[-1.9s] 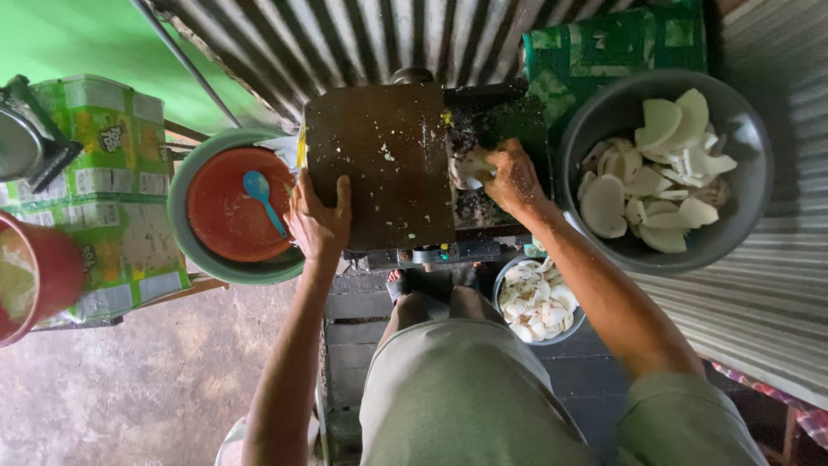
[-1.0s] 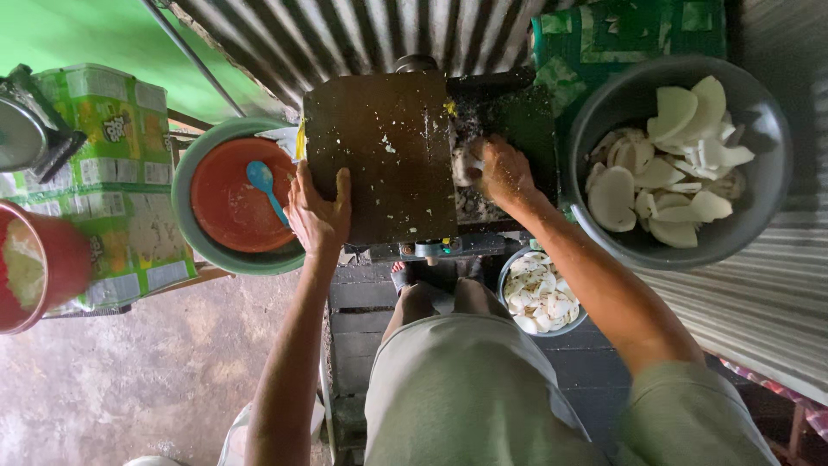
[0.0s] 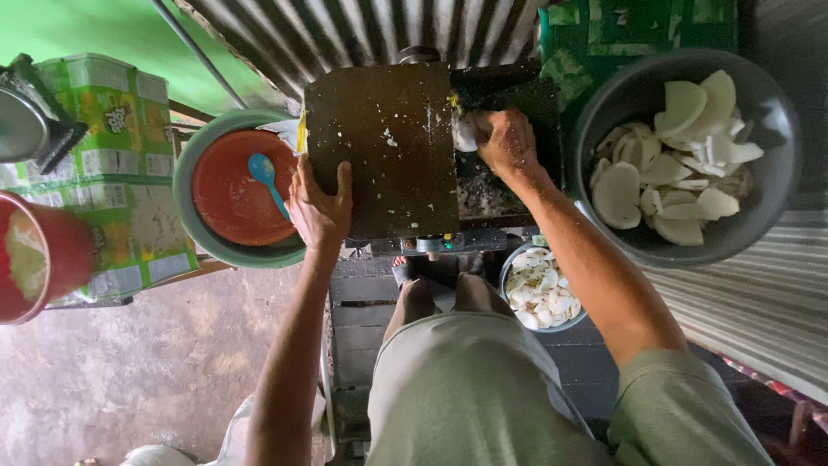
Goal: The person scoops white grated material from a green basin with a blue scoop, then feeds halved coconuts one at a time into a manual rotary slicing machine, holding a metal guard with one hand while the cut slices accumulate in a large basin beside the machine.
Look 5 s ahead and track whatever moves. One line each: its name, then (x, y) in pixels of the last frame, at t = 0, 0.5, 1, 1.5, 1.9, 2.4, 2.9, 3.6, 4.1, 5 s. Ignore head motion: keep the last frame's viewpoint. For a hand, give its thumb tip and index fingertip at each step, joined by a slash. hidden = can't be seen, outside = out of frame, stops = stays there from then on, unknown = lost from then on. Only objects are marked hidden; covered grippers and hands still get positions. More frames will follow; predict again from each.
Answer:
small white coconut piece: (468, 131) (464, 133) (470, 125) (479, 194) (471, 192) (467, 192) (463, 189) (462, 167) stops
right hand: (475, 129)/(469, 118) (458, 128)/(472, 125) (483, 126)/(476, 110) (504, 197)/(494, 184) (491, 196)/(491, 191) (468, 187)/(486, 194) (470, 190)/(483, 191) (462, 166)/(471, 164) (467, 162)/(471, 158) (475, 166)/(465, 156)

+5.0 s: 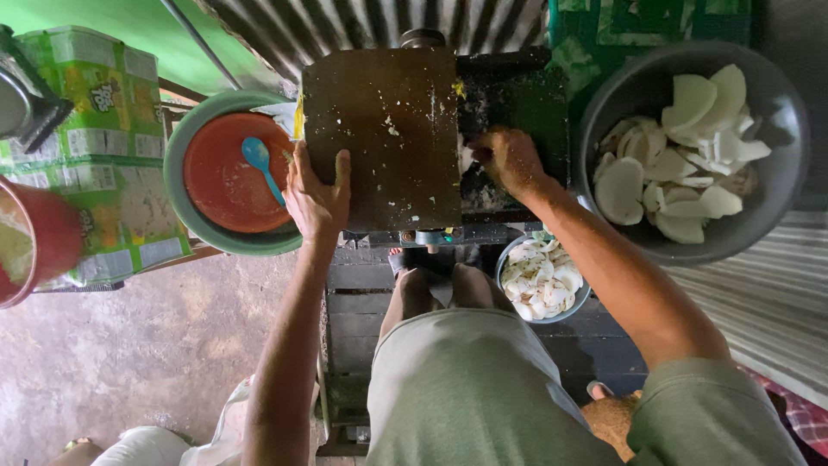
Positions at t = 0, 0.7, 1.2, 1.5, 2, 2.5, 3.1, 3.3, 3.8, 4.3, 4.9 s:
large rounded peeled coconut piece: (620, 190) (620, 190) (620, 190) (613, 188) (650, 143) (503, 136) (490, 143) (486, 143) (483, 150) stops
right hand: (480, 157)/(470, 147) (473, 152)/(477, 153) (603, 122)/(597, 113) (611, 154)/(607, 150) (681, 167)/(696, 123) (535, 132)/(521, 104) (509, 151)/(512, 115) (507, 151)/(503, 117) (493, 162)/(493, 124) (488, 166)/(492, 125) (491, 175)/(492, 135)

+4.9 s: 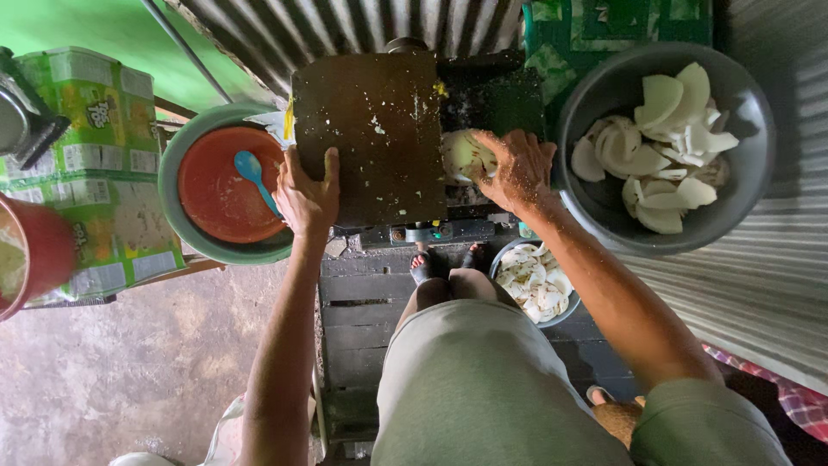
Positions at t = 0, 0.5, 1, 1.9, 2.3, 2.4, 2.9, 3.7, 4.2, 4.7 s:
right hand: (477, 174)/(476, 136) (479, 191)/(477, 147) (477, 190)/(478, 146) (469, 173)/(475, 136) (470, 171)/(471, 135) (468, 171)/(469, 136) (466, 176)/(465, 141) (458, 172)/(465, 134) (478, 159)/(475, 131) (472, 166)/(463, 137)

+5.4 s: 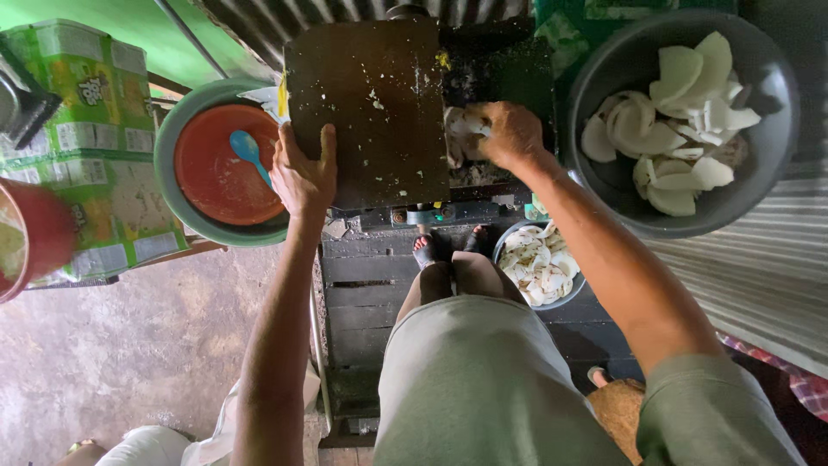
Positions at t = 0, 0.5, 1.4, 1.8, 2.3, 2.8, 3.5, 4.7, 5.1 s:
right hand: (473, 140)/(464, 112) (487, 136)/(483, 96) (464, 144)/(467, 116) (469, 140)/(476, 128) (474, 136)/(471, 100) (487, 112)/(472, 95) (486, 119)/(474, 109) (476, 125)/(469, 107) (485, 122)/(481, 118)

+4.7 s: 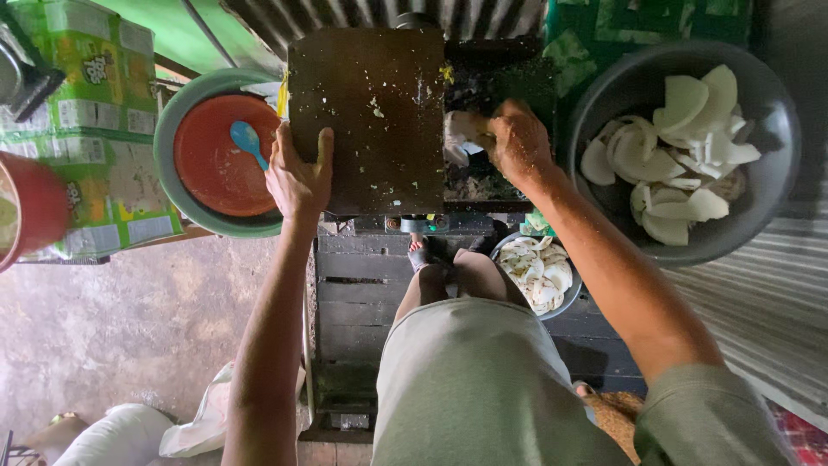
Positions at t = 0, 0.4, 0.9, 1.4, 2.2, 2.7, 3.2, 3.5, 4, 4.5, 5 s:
large rounded peeled coconut piece: (466, 136) (463, 137) (461, 138) (459, 134) (459, 142) (458, 142) (455, 137) (454, 133) stops
right hand: (480, 140)/(474, 121) (490, 137)/(485, 132) (491, 139)/(473, 128) (481, 137)/(469, 126) (488, 145)/(471, 133) (482, 145)/(474, 140) (471, 142)/(473, 135) (473, 142)/(468, 135) (471, 147)/(461, 136) (474, 141)/(461, 134) (471, 131)/(461, 129)

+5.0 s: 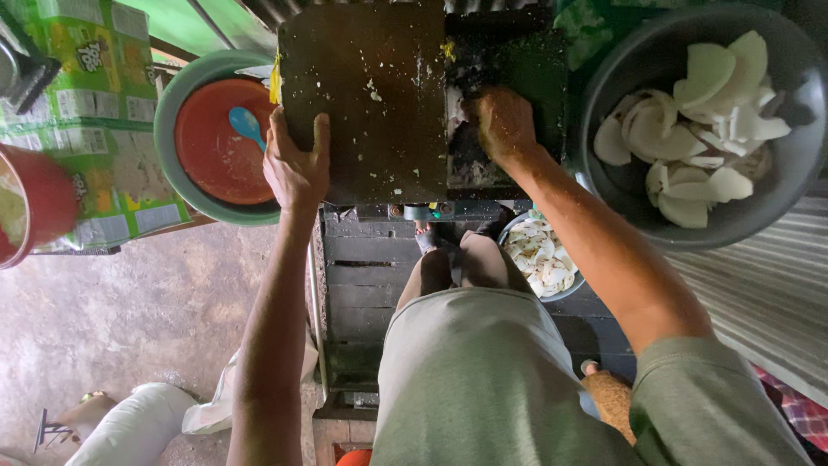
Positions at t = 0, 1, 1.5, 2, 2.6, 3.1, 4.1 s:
oval peeled coconut piece: (611, 141) (611, 141) (611, 141) (602, 136) (591, 102) (476, 128) (468, 128)
left hand: (323, 116)/(284, 103) (319, 115)/(282, 102) (313, 120)/(284, 109) (307, 121)/(280, 113) (311, 112)/(277, 106) (322, 112)/(287, 103) (324, 115)/(285, 103)
right hand: (479, 108)/(469, 107) (467, 110)/(461, 111) (468, 114)/(463, 117) (578, 116)/(586, 120) (626, 118)/(624, 72) (500, 144)/(491, 118) (479, 144)/(467, 111)

